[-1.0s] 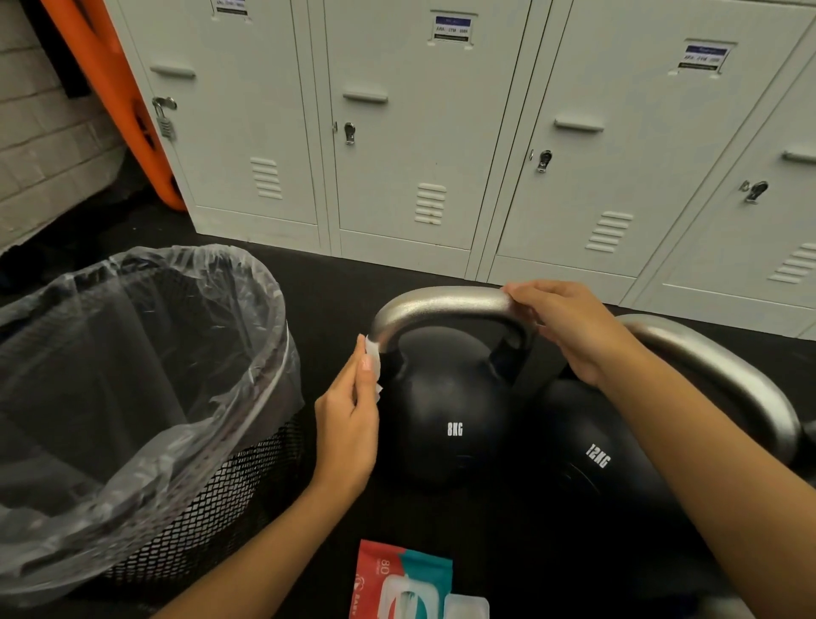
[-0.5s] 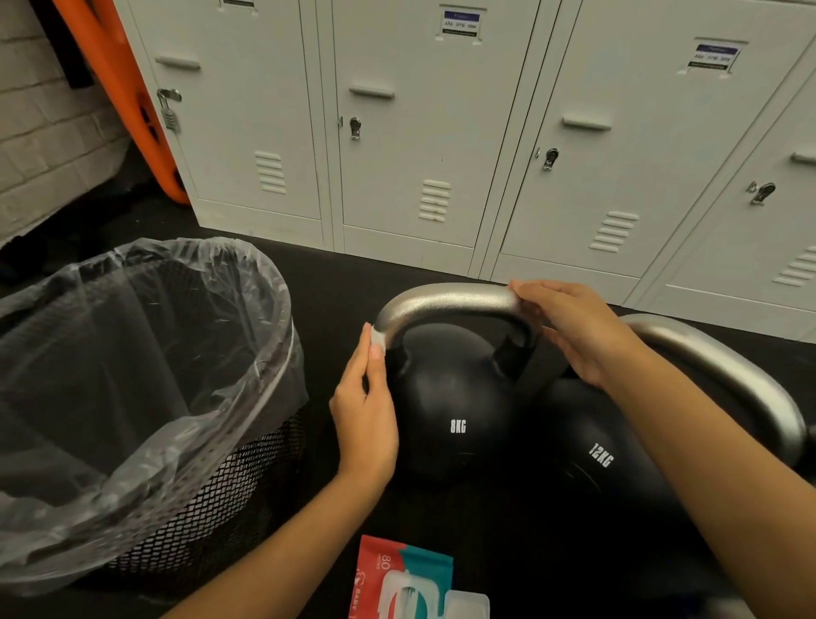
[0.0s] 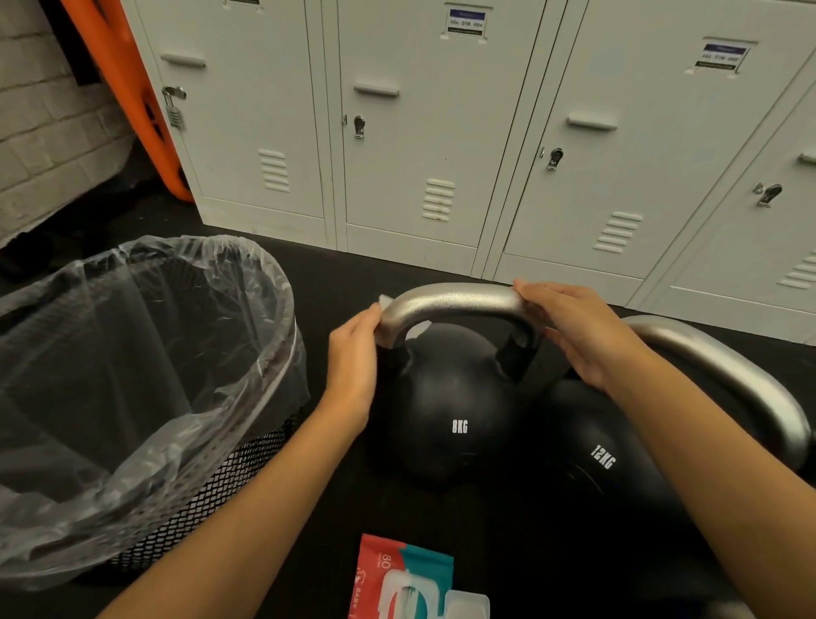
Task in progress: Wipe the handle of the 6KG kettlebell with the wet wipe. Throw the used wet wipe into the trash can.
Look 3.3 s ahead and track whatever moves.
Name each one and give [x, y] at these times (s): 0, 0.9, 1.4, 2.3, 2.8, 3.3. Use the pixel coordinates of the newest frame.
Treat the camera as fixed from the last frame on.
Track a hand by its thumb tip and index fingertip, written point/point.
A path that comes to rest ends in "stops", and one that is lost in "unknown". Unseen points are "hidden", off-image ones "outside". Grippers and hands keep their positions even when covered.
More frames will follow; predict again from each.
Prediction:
white wet wipe: [393, 316] [382, 333] [487, 297] [552, 330] [415, 268] [191, 334]
left hand: [382, 305]/[406, 313] [377, 331]/[384, 310] [496, 297]/[489, 267] [419, 314]/[423, 290] [372, 279]/[385, 246] [170, 347]/[159, 332]
right hand: [510, 281]/[502, 299] [512, 283]/[506, 299] [501, 247]/[484, 232] [535, 312]/[530, 303] [404, 286]/[395, 237] [165, 349]/[152, 341]

